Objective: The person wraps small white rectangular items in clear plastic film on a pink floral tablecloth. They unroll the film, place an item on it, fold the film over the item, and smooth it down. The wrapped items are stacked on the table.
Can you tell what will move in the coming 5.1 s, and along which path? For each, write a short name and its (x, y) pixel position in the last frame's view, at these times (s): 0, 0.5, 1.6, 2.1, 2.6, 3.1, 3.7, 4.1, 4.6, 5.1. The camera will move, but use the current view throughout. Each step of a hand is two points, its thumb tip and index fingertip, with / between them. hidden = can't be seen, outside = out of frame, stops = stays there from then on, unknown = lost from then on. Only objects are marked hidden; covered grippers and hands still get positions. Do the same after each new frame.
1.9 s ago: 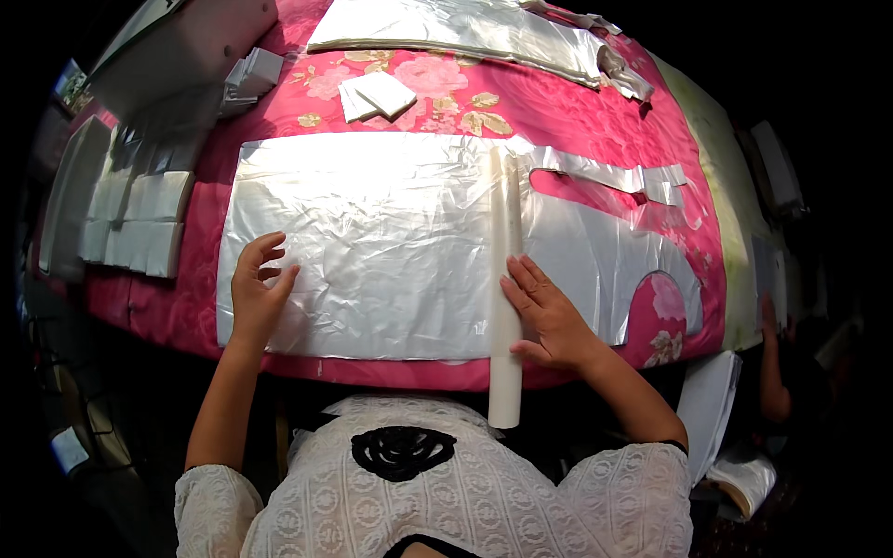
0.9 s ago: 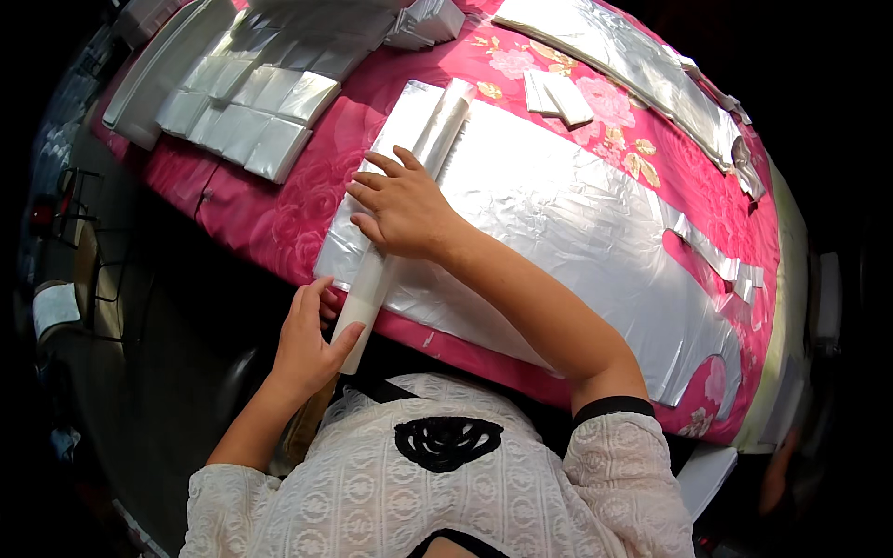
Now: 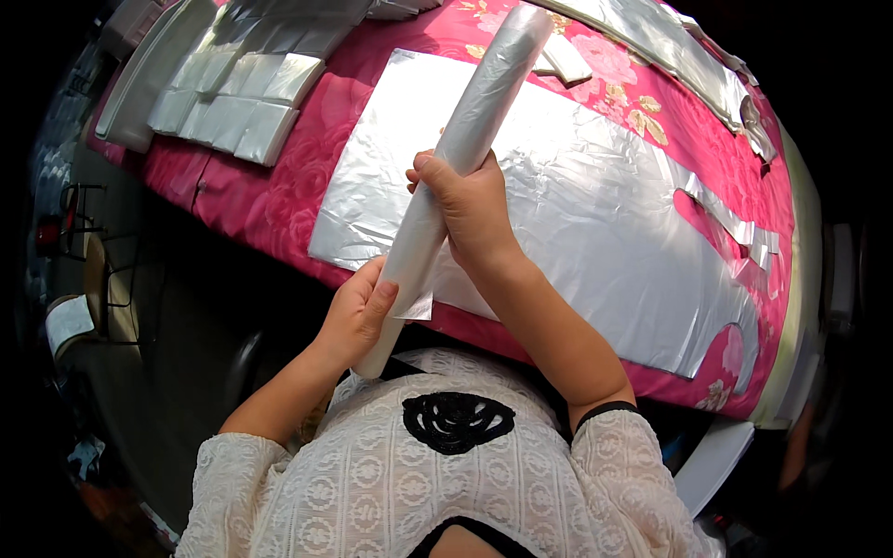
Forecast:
white plastic tube: (440, 193) (435, 284) (423, 364) (522, 270) (518, 267) (665, 199) (537, 156) (556, 122) stops
translucent plastic bag: (459, 151) (491, 223) (613, 205) (541, 222) (532, 217) (537, 225) (525, 229) (523, 236) (522, 253) (532, 200)
left hand: (406, 291)/(408, 269) (369, 358)/(403, 364) (325, 415)/(351, 401) (473, 310)/(507, 267) (495, 382)/(527, 320) (496, 392)/(543, 327) (492, 349)/(532, 328) (485, 357)/(517, 338) (477, 298)/(513, 264) (510, 244)/(510, 192)
right hand: (414, 158)/(439, 138) (584, 115)/(573, 118) (692, 156)/(689, 163) (585, 128)/(585, 137) (594, 163)/(597, 134) (672, 244)/(683, 207) (556, 178)/(544, 140) (549, 257)/(521, 225) (540, 292)/(530, 272) (545, 226)/(549, 246)

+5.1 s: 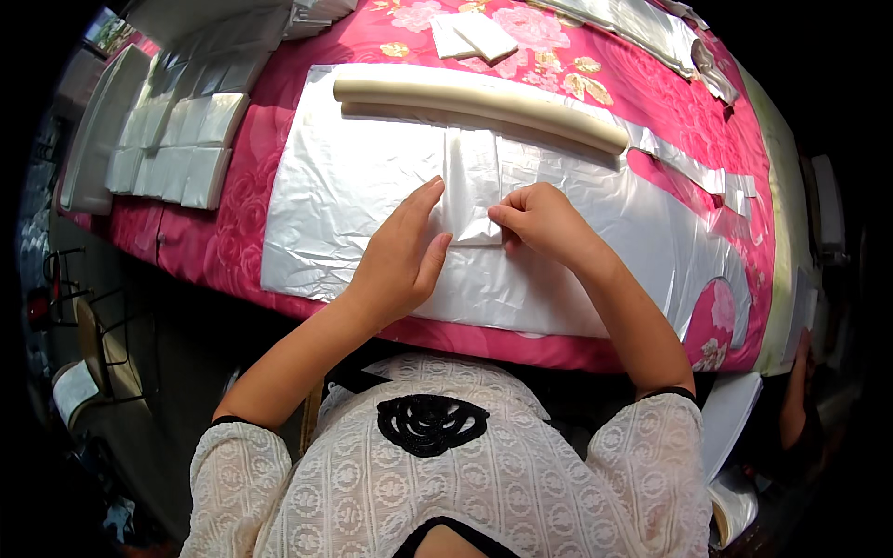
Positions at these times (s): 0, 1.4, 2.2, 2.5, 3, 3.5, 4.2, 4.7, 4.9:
translucent plastic bag: (473, 188) (481, 213) (477, 212) (478, 217) (486, 217) (479, 216) (488, 88) (491, 28) (507, 36)
left hand: (450, 240)/(442, 186) (452, 267)/(456, 259) (451, 234)/(428, 175) (450, 227)/(420, 171) (506, 269)/(475, 183) (501, 273)/(463, 185) (388, 355)/(392, 358) (394, 359)/(396, 333) (397, 360)/(399, 338)
right hand: (491, 213)/(500, 232) (508, 224)/(491, 208) (495, 220)/(505, 236) (495, 215)/(507, 234) (496, 216)/(506, 239) (528, 233)/(544, 220) (356, 343)/(339, 302) (509, 24)/(508, 28) (516, 36)/(526, 41)

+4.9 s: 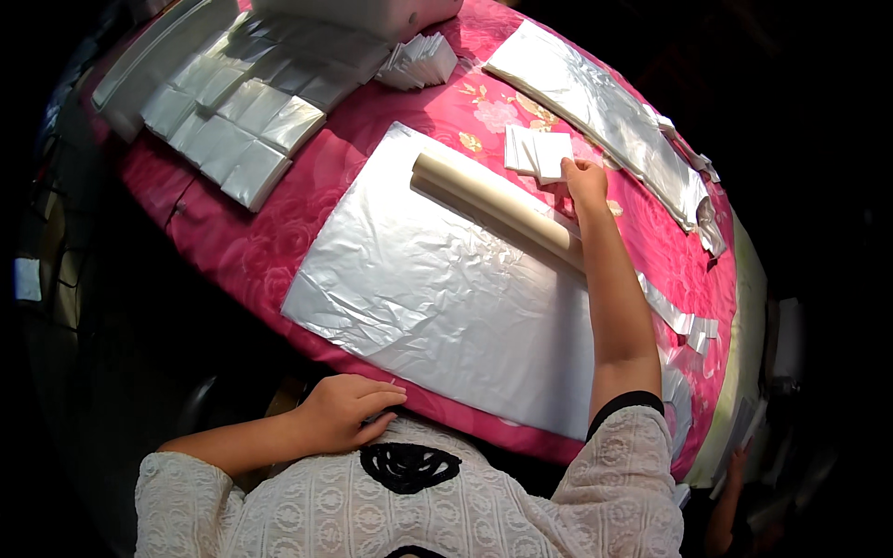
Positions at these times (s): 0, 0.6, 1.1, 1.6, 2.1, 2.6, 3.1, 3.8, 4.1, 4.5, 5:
white plastic tube: (518, 211) (554, 301) (550, 349) (562, 359) (583, 367) (553, 360) (563, 369) (568, 372) (582, 373) stops
translucent plastic bag: (488, 300) (488, 300) (488, 300) (574, 354) (542, 328) (465, 299) (451, 289) (501, 309) (503, 302) (495, 298) (522, 304)
left hand: (391, 417)/(400, 399) (429, 414)/(450, 400) (545, 411)/(574, 361) (552, 419)/(581, 375) (563, 380)/(557, 382) (412, 264)/(414, 260) (348, 159)/(362, 153) (541, 387)/(566, 343) unknown
right hand: (561, 159)/(567, 165) (559, 361)/(578, 330) (612, 379)/(627, 355) (679, 402)/(681, 405) (537, 442)/(551, 417) (509, 460)/(513, 463) (523, 468)/(525, 466) (546, 443)/(542, 454) (603, 293)/(586, 313) (695, 292)/(681, 278) (763, 317)/(759, 304)

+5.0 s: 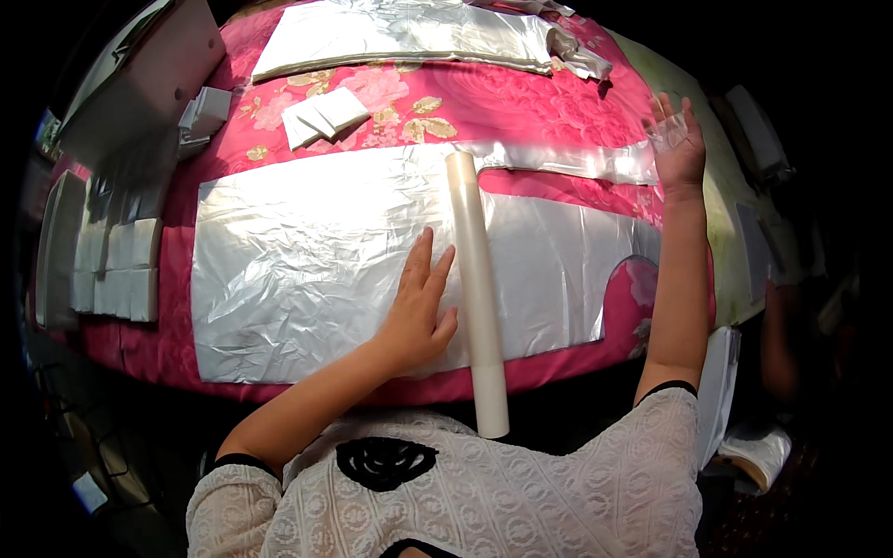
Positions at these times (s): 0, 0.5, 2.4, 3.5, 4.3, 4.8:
white plastic tube: (479, 290) (479, 290) (206, 306) (280, 367) (293, 425) (322, 321)
translucent plastic bag: (363, 258) (362, 277) (224, 275) (315, 271) (426, 199) (338, 276)
left hand: (451, 305)/(447, 246) (377, 241)/(372, 221) (245, 407)/(215, 382) (267, 441)/(305, 431) (273, 488)/(294, 470) (300, 349)/(302, 311)
right hand: (687, 104)/(678, 96) (438, 277)/(467, 148) (197, 328)/(176, 294) (350, 168)/(353, 165) (478, 117)/(481, 126) (369, 169)/(375, 177)

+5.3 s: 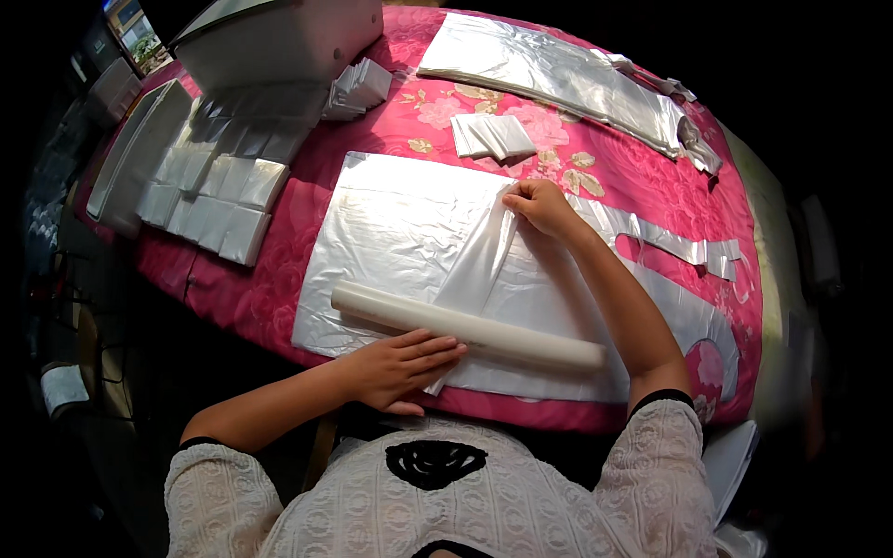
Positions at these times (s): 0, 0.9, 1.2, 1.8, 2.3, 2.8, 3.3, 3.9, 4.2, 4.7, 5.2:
white plastic tube: (467, 329) (595, 238) (489, 319) (493, 191) stops
translucent plastic bag: (472, 279) (469, 280) (469, 289) (468, 305) (469, 318) (473, 265) (473, 265) (473, 266) (478, 287) (476, 310) (473, 286)
left hand: (425, 415)/(451, 360) (450, 416)/(478, 355) (451, 412)/(483, 372) (436, 415)/(463, 392) (432, 364)/(460, 329) (449, 296)/(444, 263) (481, 359)/(467, 294) (449, 317)/(456, 305) (452, 338)/(455, 327) (440, 341)/(460, 303) (451, 297)/(427, 250)
right hand: (506, 200)/(510, 205) (597, 263)/(603, 225) (505, 333)/(478, 301) (494, 299)/(467, 277) (489, 347)/(472, 325) (487, 294)/(490, 306) (483, 301)/(495, 289) (498, 289)/(481, 263) (503, 296)/(482, 284) (501, 326)/(488, 317) (487, 291)/(501, 309)

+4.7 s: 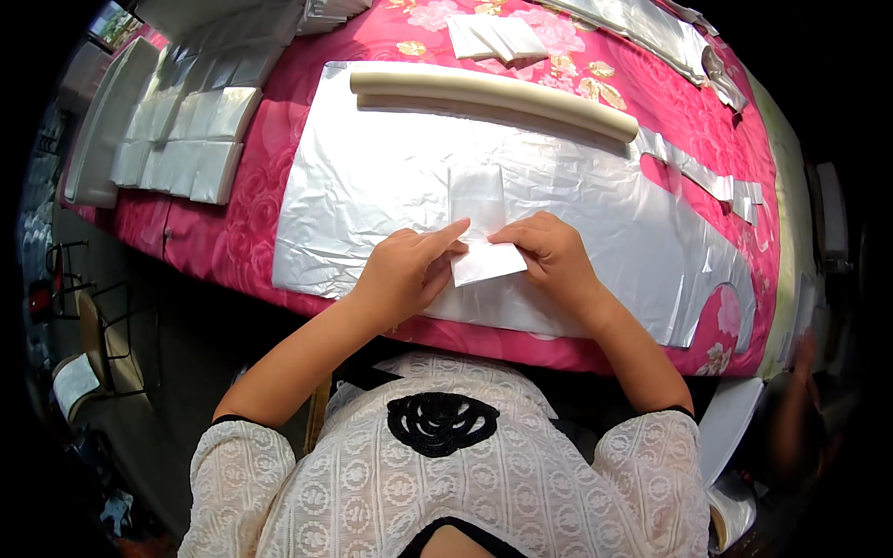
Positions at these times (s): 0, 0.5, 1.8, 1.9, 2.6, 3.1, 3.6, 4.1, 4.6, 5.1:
translucent plastic bag: (481, 230) (477, 202) hidden hidden (512, 45) (506, 54) hidden hidden hidden hidden
small stack of folded white bags: (497, 36) (497, 36) (497, 36) (497, 36) (497, 36) (495, 44) (486, 141) (471, 211) (479, 218) (379, 200)
left hand: (441, 268)/(463, 223) (452, 215)/(421, 163) (389, 340)/(402, 338) (370, 346)/(381, 344) (401, 98)/(399, 73) (491, 35)/(485, 43) (494, 175)/(461, 120) (463, 228)/(468, 193) (463, 253)/(449, 191) (370, 223)/(362, 199)
right hand: (510, 249)/(496, 238) (494, 207)/(510, 229) (409, 250)/(412, 180) (375, 294)/(368, 222) (518, 46)/(516, 50) (496, 51)/(519, 51) (477, 184)/(503, 102) (497, 217)/(473, 186) (499, 228)/(494, 201) (451, 226)/(444, 199)

